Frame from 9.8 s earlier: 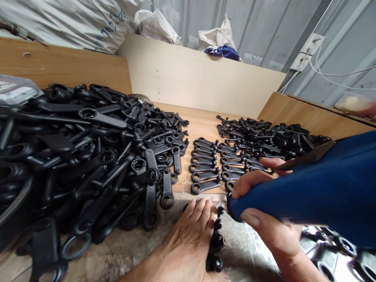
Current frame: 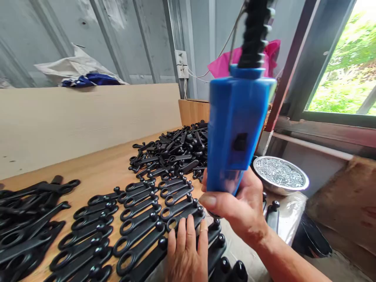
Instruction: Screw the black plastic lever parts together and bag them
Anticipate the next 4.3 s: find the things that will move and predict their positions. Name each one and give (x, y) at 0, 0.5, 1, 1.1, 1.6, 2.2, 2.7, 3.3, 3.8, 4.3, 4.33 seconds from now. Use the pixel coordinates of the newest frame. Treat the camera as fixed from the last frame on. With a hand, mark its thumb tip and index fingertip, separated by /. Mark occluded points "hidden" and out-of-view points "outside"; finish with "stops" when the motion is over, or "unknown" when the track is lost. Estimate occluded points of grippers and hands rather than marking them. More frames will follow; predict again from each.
blue electric screwdriver: (235, 129) (259, 150) (255, 142) (255, 143) (240, 149) (233, 151) (239, 144) (232, 146) (224, 150) (256, 154) (257, 154)
bunch of black plastic levers: (216, 249) (218, 250) (219, 249) (220, 250) (221, 249) (225, 250) (226, 248) (223, 248) (228, 247) (222, 250) (222, 250)
left hand: (197, 254)/(202, 222) (201, 250)/(207, 226) (204, 253)/(208, 223) (204, 254)/(209, 223) (205, 249)/(210, 223) (212, 247)/(211, 223) (210, 241)/(211, 223) (207, 238)/(210, 223) (214, 244)/(214, 222) (225, 264)/(209, 224) (225, 264)/(209, 224)
right hand: (195, 198)/(206, 152) (222, 195)/(223, 188) (215, 194)/(222, 188) (209, 196)/(219, 186) (195, 199)/(206, 183) (195, 193)/(209, 185) (195, 187)/(200, 182) (193, 187)/(201, 181) (182, 203)/(197, 188) (228, 208)/(222, 161) (228, 208)/(221, 161)

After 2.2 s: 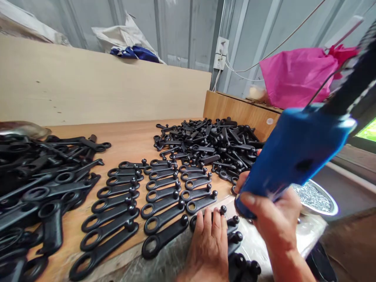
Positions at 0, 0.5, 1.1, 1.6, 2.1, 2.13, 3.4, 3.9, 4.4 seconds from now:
blue electric screwdriver: (291, 158) (308, 153) (292, 153) (276, 155) (335, 170) (336, 170) (325, 169) (304, 180) (298, 162)
bunch of black plastic levers: (233, 243) (232, 241) (233, 240) (233, 241) (231, 242) (231, 242) (232, 243) (233, 245) (232, 253)
left hand: (220, 236)/(222, 215) (219, 230)/(221, 215) (218, 227)/(222, 215) (220, 234)/(222, 215) (232, 255)/(221, 216) (232, 254)/(221, 216) (230, 251)/(222, 216) (235, 260)/(224, 216) (251, 281)/(229, 213)
right hand: (239, 186)/(248, 182) (242, 181)/(244, 177) (235, 180)/(241, 177) (219, 191)/(233, 181) (293, 211)/(271, 164) (293, 211)/(270, 164) (279, 217)/(255, 166) (272, 227)/(261, 218) (246, 225)/(251, 210)

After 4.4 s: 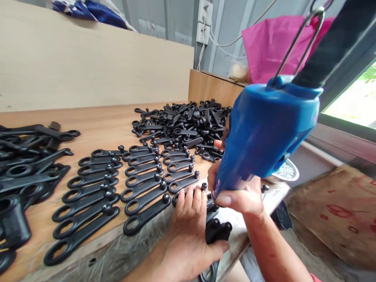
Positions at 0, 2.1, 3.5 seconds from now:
blue electric screwdriver: (264, 135) (331, 182) (370, 192)
left hand: (226, 239)/(210, 189) (231, 246)/(205, 192) (230, 245)/(205, 193)
right hand: (214, 195)/(222, 183) (246, 237)/(248, 157) (300, 247)/(288, 156)

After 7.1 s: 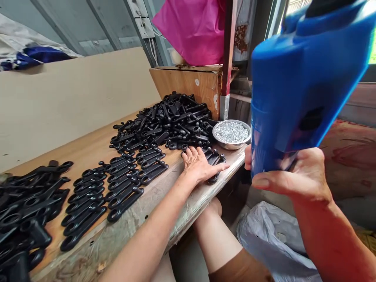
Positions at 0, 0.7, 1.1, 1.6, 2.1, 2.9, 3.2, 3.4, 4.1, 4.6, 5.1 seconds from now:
blue electric screwdriver: (297, 90) (287, 104) (241, 95) (196, 90) (190, 97) (188, 98) (191, 99) (188, 99) (188, 91) (181, 98) (179, 100)
bunch of black plastic levers: (210, 161) (206, 163) (190, 189) (194, 185) (195, 185) (195, 184) (195, 184) (195, 184) (197, 186) stops
left hand: (226, 164)/(197, 148) (215, 174)/(198, 153) (195, 200)/(180, 170) (178, 188)/(187, 173) unknown
right hand: (247, 178)/(250, 139) (241, 164)/(252, 138) (202, 152)/(215, 138) (177, 128)/(181, 123) (175, 133)/(179, 114) (173, 136)/(176, 131) (174, 137)/(175, 139) (167, 140)/(175, 141) (164, 131)/(172, 119) (161, 134)/(168, 128) (158, 137)/(164, 137)

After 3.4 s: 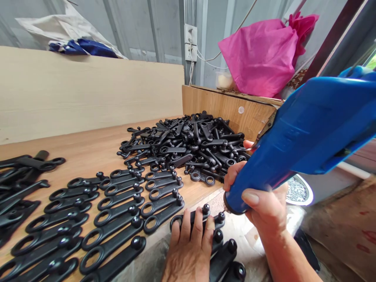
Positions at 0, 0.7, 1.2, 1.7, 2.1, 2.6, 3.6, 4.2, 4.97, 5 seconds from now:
blue electric screwdriver: (300, 141) (311, 131) (282, 134) (274, 137) (266, 144) (311, 150) (290, 144) (286, 144) (294, 169) (294, 169)
left hand: (198, 240)/(211, 218) (207, 241)/(211, 217) (203, 236)/(212, 220) (203, 237)/(212, 219) (205, 239)/(212, 220) (210, 248)/(212, 218) (213, 244)/(212, 216) (216, 253)/(212, 218) stops
right hand: (243, 194)/(236, 190) (240, 178)/(240, 155) (228, 179)/(227, 164) (219, 181)/(219, 176) (202, 191)/(208, 189) (277, 209)/(249, 184) (261, 210)/(233, 149) (247, 210)/(237, 198) (279, 232)/(247, 204) (277, 232)/(247, 204)

